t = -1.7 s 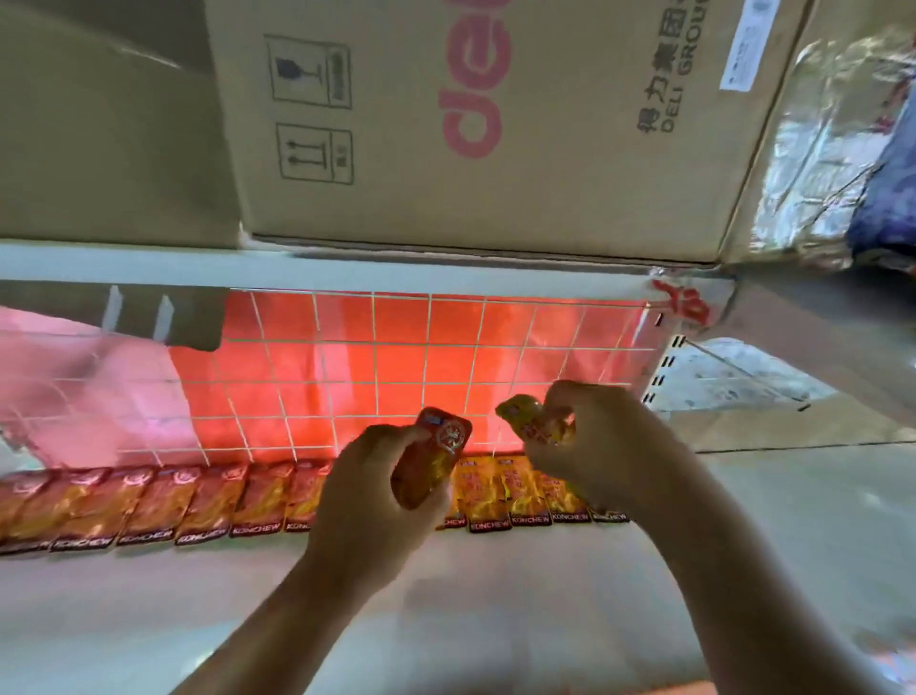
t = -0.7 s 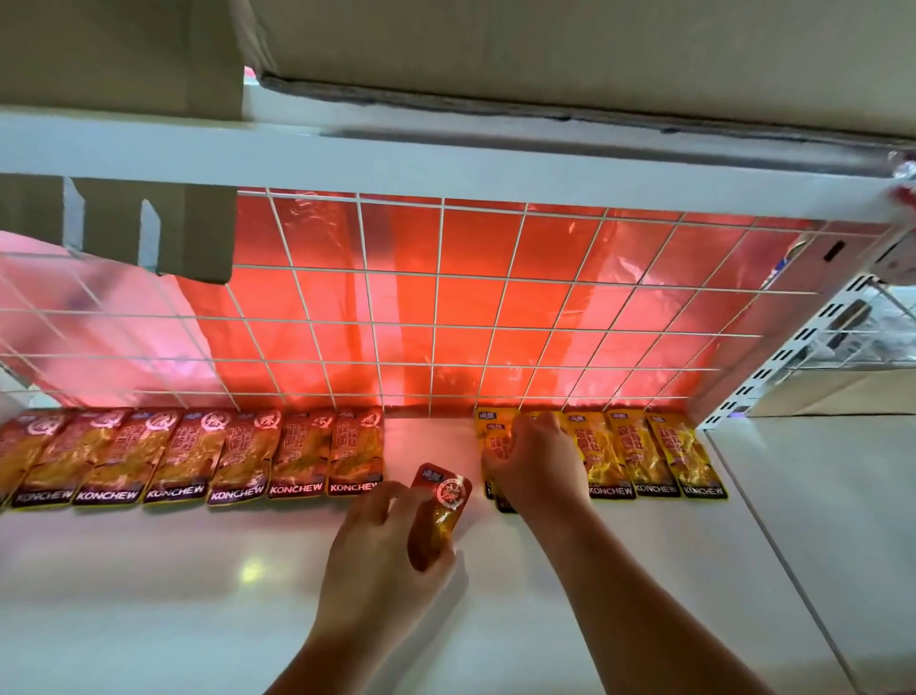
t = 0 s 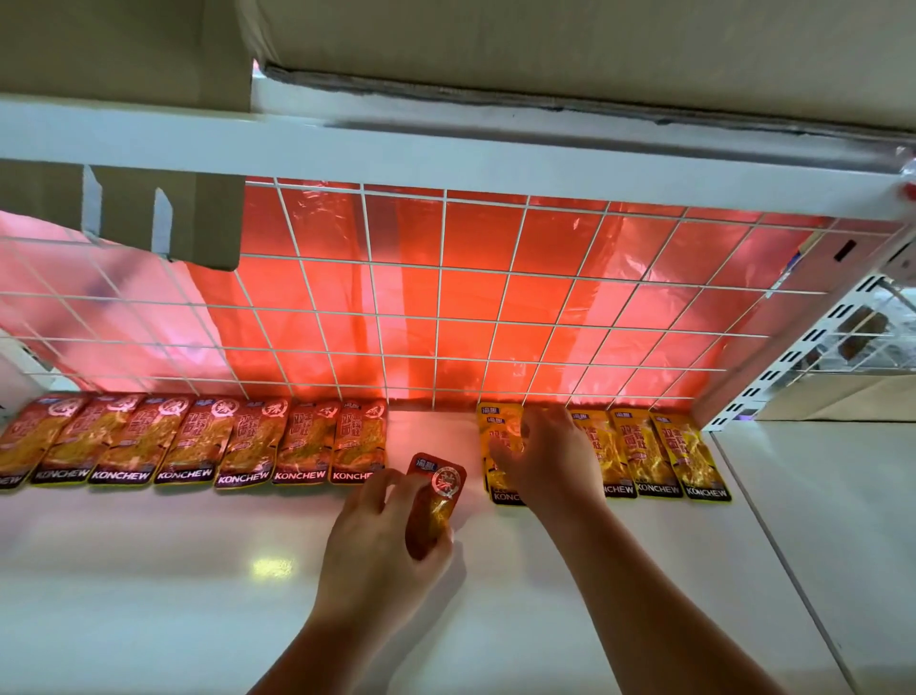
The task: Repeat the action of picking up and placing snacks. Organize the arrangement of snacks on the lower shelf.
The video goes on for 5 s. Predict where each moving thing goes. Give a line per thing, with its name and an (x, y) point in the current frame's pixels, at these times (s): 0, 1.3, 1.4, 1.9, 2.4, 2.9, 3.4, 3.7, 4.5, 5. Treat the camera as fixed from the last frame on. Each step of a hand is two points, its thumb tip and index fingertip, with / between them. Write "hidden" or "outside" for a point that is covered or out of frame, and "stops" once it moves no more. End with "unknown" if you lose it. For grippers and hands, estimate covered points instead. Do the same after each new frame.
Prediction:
red snack packet: (432, 503) (410, 424) (411, 425) (412, 424) (399, 438) stops
left hand: (449, 538)/(427, 486) (427, 468)/(418, 448) (427, 466)/(417, 445) (428, 466)/(416, 441) (453, 471)/(453, 423) outside outside outside outside outside
right hand: (492, 437)/(522, 440) (549, 483)/(575, 482) (548, 482)/(574, 481) (547, 489)/(569, 488) (516, 472)/(530, 452) outside outside outside outside outside

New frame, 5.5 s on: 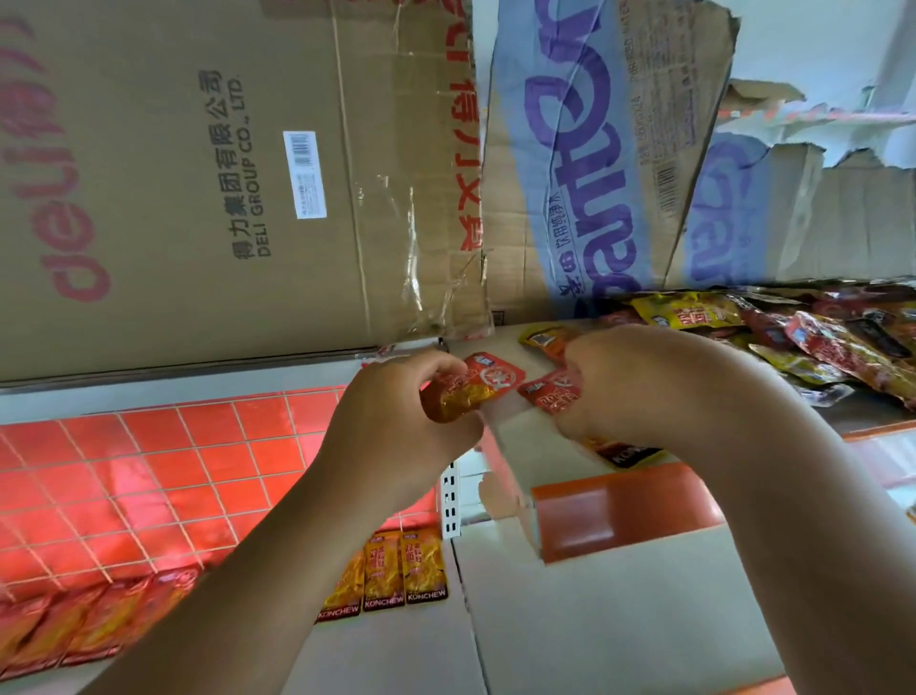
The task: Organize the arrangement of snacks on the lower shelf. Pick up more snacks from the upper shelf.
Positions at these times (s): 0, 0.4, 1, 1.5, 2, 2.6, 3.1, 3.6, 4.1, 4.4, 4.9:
red snack packet: (469, 387) (208, 457) outside outside outside outside outside outside outside outside outside
red snack packet: (575, 406) (352, 412) (162, 614) (192, 583) (209, 584) (211, 582) (198, 580) (199, 580) (202, 602) stops
left hand: (483, 415)/(479, 381) (234, 491)/(233, 434) outside outside outside outside outside outside outside outside outside
right hand: (549, 415)/(574, 386) (314, 454)/(345, 433) (118, 640)/(140, 646) (167, 597)/(170, 603) (173, 626)/(178, 592) (176, 629)/(189, 594) (153, 638)/(154, 593) (142, 638)/(153, 599) (74, 624)/(83, 594) (17, 629)/(32, 608) outside

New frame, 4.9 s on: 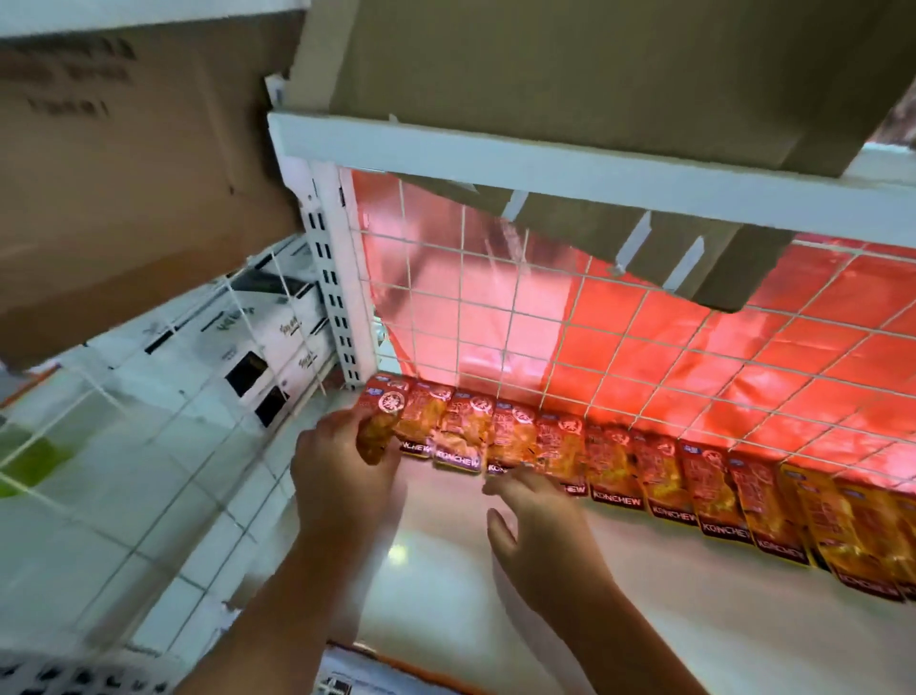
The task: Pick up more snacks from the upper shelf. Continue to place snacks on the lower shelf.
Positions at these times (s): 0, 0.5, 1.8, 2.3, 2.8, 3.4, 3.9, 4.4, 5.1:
left hand: (395, 442)/(374, 417) (392, 417)/(371, 399) (485, 504)/(480, 456) outside unknown
right hand: (492, 516)/(480, 491) (489, 535)/(480, 522) (492, 514)/(485, 481) outside unknown

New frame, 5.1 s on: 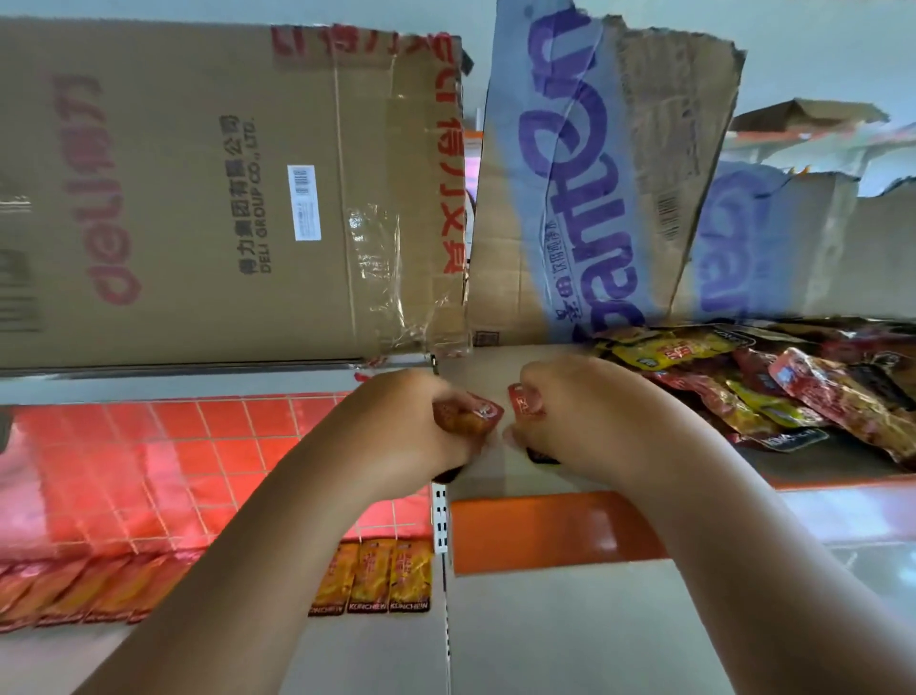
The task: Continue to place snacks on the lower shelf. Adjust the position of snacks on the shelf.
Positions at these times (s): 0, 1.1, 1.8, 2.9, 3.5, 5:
red snack packet: (467, 423) outside outside outside outside outside
red snack packet: (528, 413) (87, 536) outside outside outside outside
left hand: (484, 435)/(483, 433) outside outside outside outside outside
right hand: (502, 424)/(525, 406) outside outside outside outside outside

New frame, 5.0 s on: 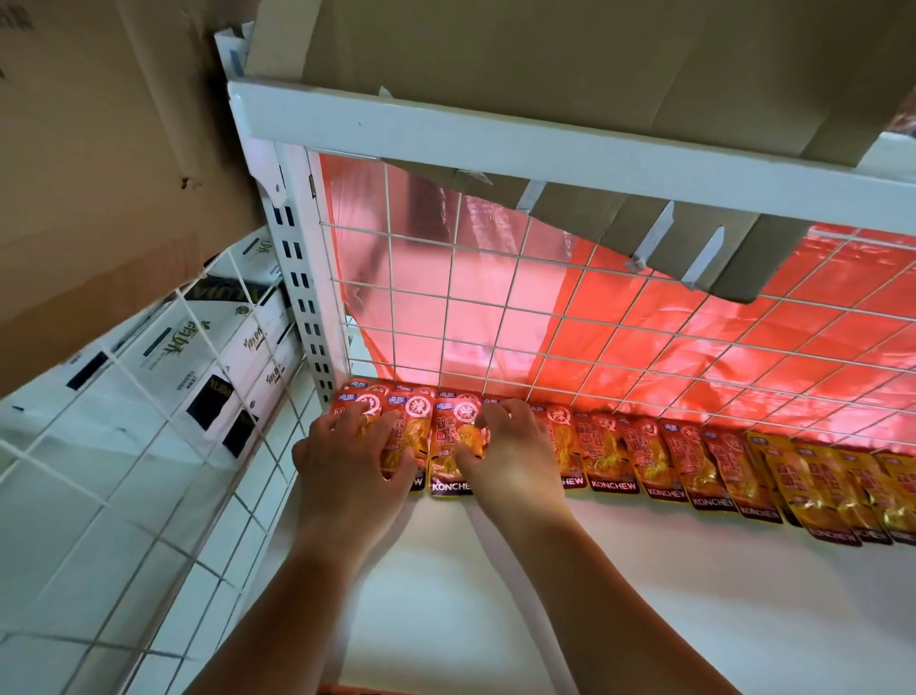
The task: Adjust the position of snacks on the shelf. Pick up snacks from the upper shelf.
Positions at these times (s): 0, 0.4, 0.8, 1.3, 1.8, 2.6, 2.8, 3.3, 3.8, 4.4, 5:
left hand: (406, 450)/(388, 419) (443, 454)/(425, 419) (714, 515)/(682, 460) outside unknown
right hand: (460, 440)/(477, 418) (533, 462)/(545, 439) (799, 544)/(795, 502) unknown

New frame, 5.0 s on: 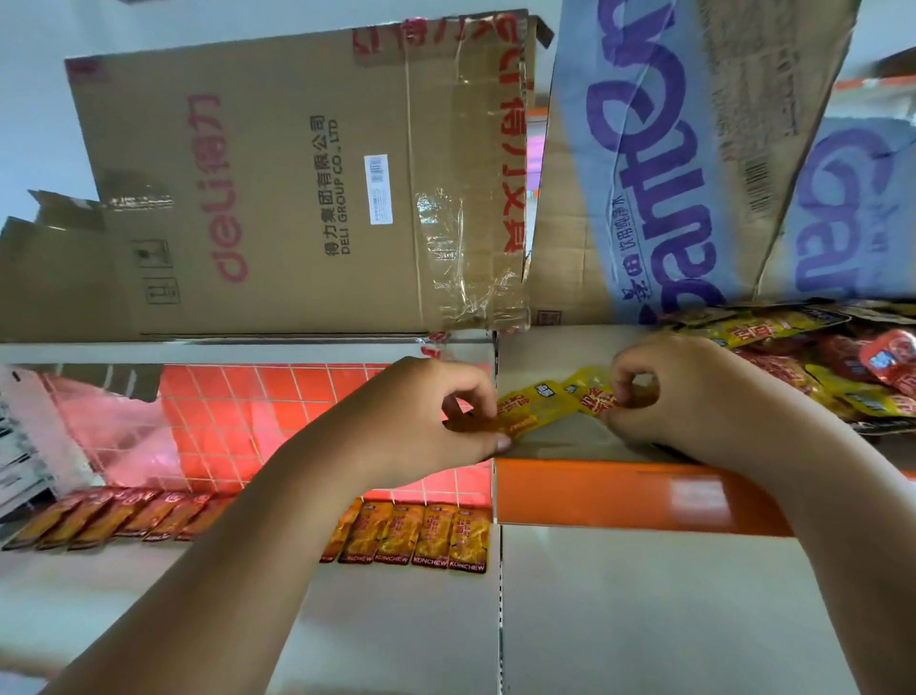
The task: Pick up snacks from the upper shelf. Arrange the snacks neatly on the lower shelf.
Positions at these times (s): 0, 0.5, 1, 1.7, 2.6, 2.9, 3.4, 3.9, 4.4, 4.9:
yellow snack packet: (521, 410) (255, 414) (176, 454) (263, 519) (329, 490) (330, 494) (326, 492) (329, 497) (271, 500) (271, 500)
yellow snack packet: (597, 394) (519, 365) (300, 481) (361, 549) (387, 530) (387, 528) (388, 527) (388, 527) (353, 525) (353, 525)
left hand: (508, 439)/(495, 422) (375, 455)/(369, 430) (281, 488)/(288, 444) (318, 558)/(317, 523) (380, 529)/(371, 512) (361, 547)/(369, 522) (361, 542)/(372, 520) (358, 549)/(370, 524) (346, 505)/(356, 476) (331, 371)/(351, 333)
right hand: (600, 418)/(624, 411) (553, 397)/(566, 371) (315, 504)/(328, 495) (353, 567)/(373, 557) (381, 545)/(400, 539) (378, 539)/(400, 528) (377, 537)/(402, 520) (377, 535)/(403, 522) (362, 490)/(384, 472) (334, 355)/(347, 331)

